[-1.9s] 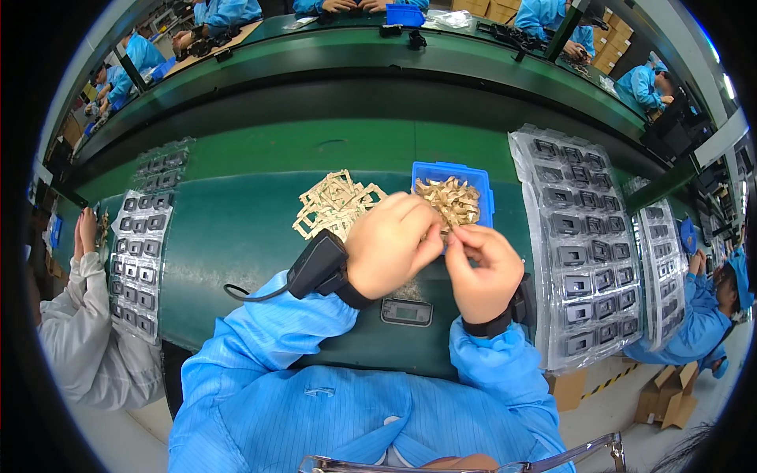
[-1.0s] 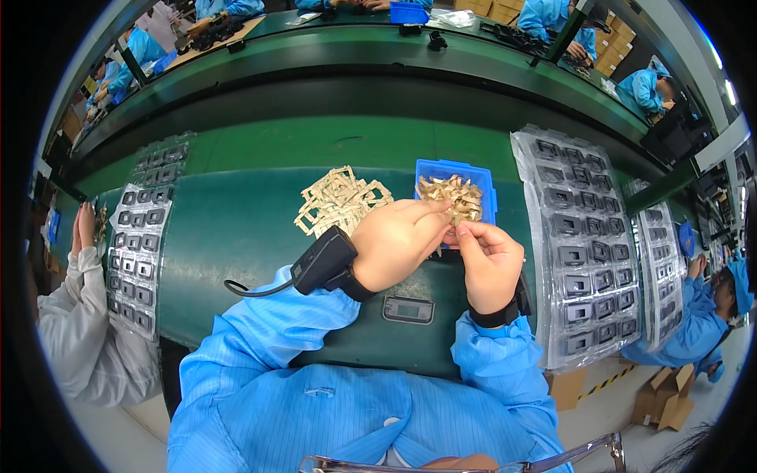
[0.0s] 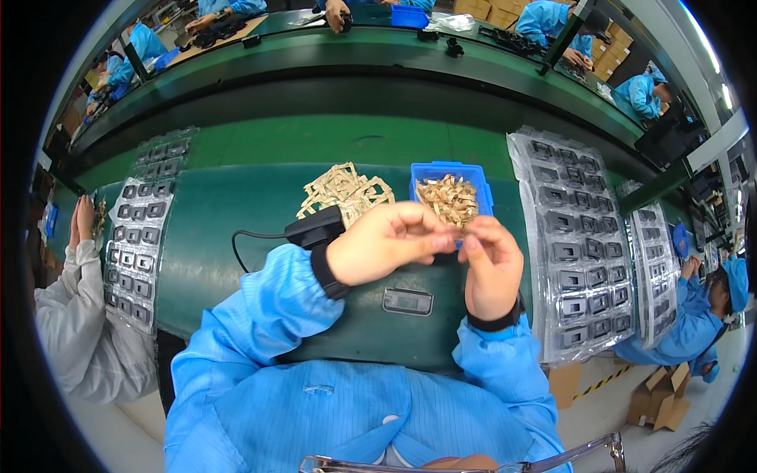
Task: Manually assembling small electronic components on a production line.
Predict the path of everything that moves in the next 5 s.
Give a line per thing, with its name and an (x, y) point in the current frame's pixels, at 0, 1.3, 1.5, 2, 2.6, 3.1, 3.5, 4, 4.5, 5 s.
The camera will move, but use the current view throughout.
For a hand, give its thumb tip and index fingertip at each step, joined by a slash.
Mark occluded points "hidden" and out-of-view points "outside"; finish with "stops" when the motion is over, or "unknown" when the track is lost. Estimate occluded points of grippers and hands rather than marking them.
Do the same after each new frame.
black plastic housing: (407, 302) (407, 302) (407, 302) (408, 301) (410, 303) (407, 297) (406, 299) (407, 295) (412, 296) (460, 215)
paper-backed adhesive gasket: (458, 235) (404, 319) (405, 316) (406, 303) (408, 305) hidden hidden hidden hidden hidden
left hand: (439, 246)/(444, 244) (389, 341)/(397, 325) (391, 342)/(401, 322) (385, 327)/(396, 299) (390, 322)/(398, 299) (397, 333)/(404, 317) (397, 284)/(405, 263) (396, 277)/(407, 263) (406, 282)/(412, 268) (461, 202)/(458, 198)
right hand: (466, 240)/(469, 232) (416, 343)/(420, 324) (419, 335)/(420, 320) (427, 313)/(423, 301) (427, 314)/(421, 295) (430, 297)/(428, 281) (421, 296)/(426, 282) (416, 299)/(423, 280) (434, 280)/(430, 259) (481, 210)/(474, 200)

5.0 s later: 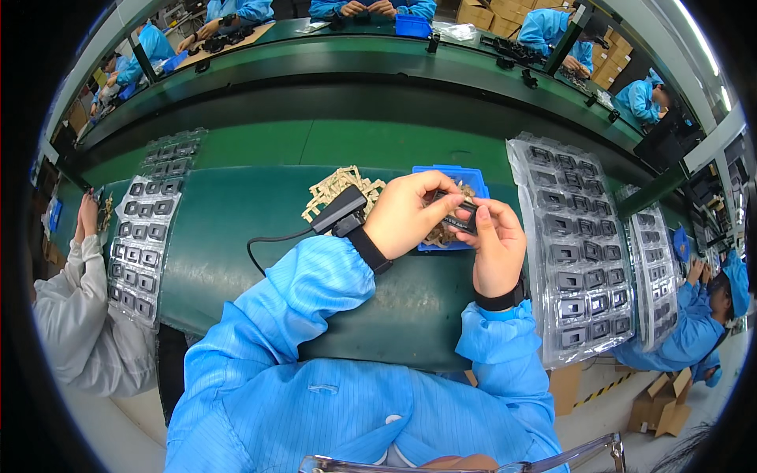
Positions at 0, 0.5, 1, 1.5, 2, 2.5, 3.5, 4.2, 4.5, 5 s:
black plastic housing: (458, 214) (459, 206) (471, 206) (459, 222) (467, 234) (469, 223) hidden (465, 217) (462, 230) (461, 241)
left hand: (459, 202)/(457, 199) (450, 195)/(448, 189) (444, 188)/(442, 187) (463, 219)/(475, 196) (461, 223)/(470, 215) (461, 221)/(445, 221) (455, 226)/(458, 212) (428, 192)/(436, 183) (453, 216)/(464, 207) (456, 233)/(444, 230)
right hand: (478, 210)/(472, 200) (454, 237)/(465, 216) (463, 229)/(478, 207) (477, 227)/(482, 220) (492, 221)/(483, 221) (470, 225)/(476, 205) (457, 241)/(469, 204) (475, 223)/(482, 215) (469, 229)/(475, 221) (483, 226)/(472, 223)

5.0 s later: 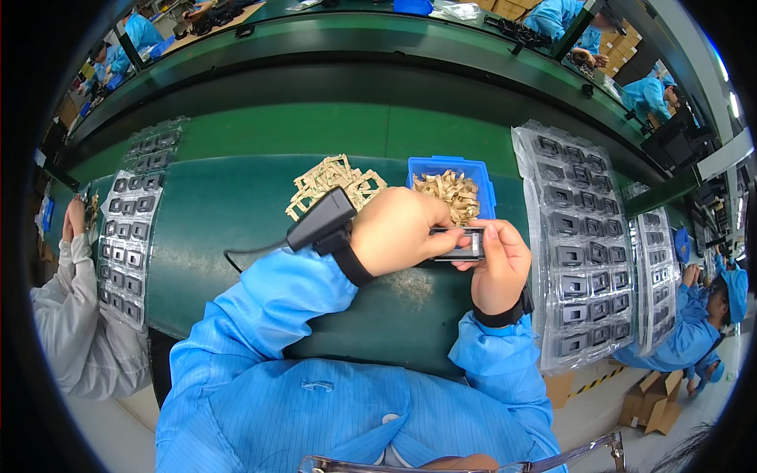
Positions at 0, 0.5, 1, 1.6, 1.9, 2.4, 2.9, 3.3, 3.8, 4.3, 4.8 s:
black plastic housing: (461, 244) (595, 297) (567, 168) hidden hidden hidden hidden hidden hidden hidden hidden
black plastic housing: hidden hidden hidden (570, 184) (461, 274) (401, 308) stops
paper-backed adhesive gasket: hidden hidden hidden hidden (322, 221) (406, 235) (455, 222) (453, 229) (451, 226) (461, 218) (470, 212)
left hand: (456, 235)/(442, 231) (383, 330)/(362, 324) (385, 322)/(367, 322) (352, 250)/(344, 245) (322, 235)/(312, 215) (385, 233)/(379, 220) (448, 232)/(449, 224) (445, 239)/(446, 229) (440, 241)/(451, 228) (444, 243)/(451, 231) (442, 237)/(442, 230)
right hand: (486, 228)/(474, 224) (609, 288)/(621, 284) (568, 162)/(576, 169) (575, 188)/(588, 191) (470, 277)/(472, 273) (418, 262)/(422, 231) (455, 235)/(462, 222) (455, 241)/(459, 227) (451, 248)/(453, 233) stops

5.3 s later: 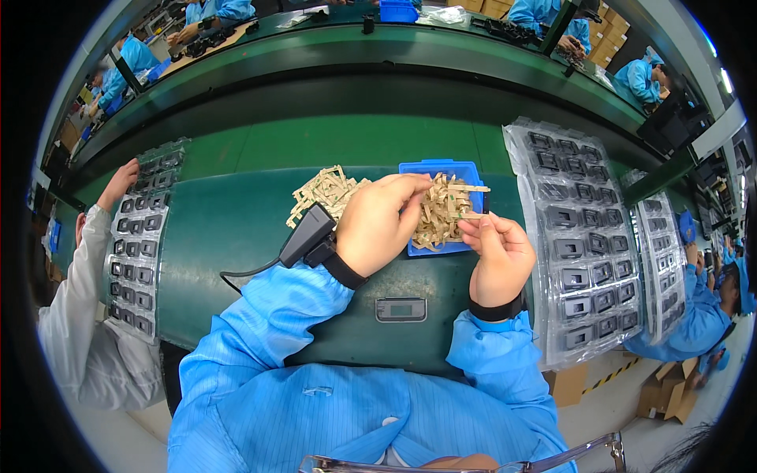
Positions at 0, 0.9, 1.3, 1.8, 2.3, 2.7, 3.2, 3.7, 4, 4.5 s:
paper-backed adhesive gasket: (471, 205) hidden hidden (456, 233) (465, 220) (441, 292) (414, 345) (399, 315) stops
left hand: (418, 197)/(422, 185) (434, 238)/(441, 222) (431, 243)/(442, 219) (430, 215)/(433, 205) (443, 232)/(457, 215) (427, 307)/(443, 305) (383, 369)/(403, 368) (388, 327)/(393, 301) (392, 326)/(397, 297) (379, 335)/(388, 306)
right hand: (482, 221)/(480, 214) (445, 237)/(443, 222) (446, 237)/(446, 223) (456, 235)/(454, 226) (481, 228)/(478, 217) (470, 285)/(466, 273) (418, 346)/(413, 339) (412, 341)/(413, 308) (416, 334)/(417, 309) (418, 328)/(421, 309)

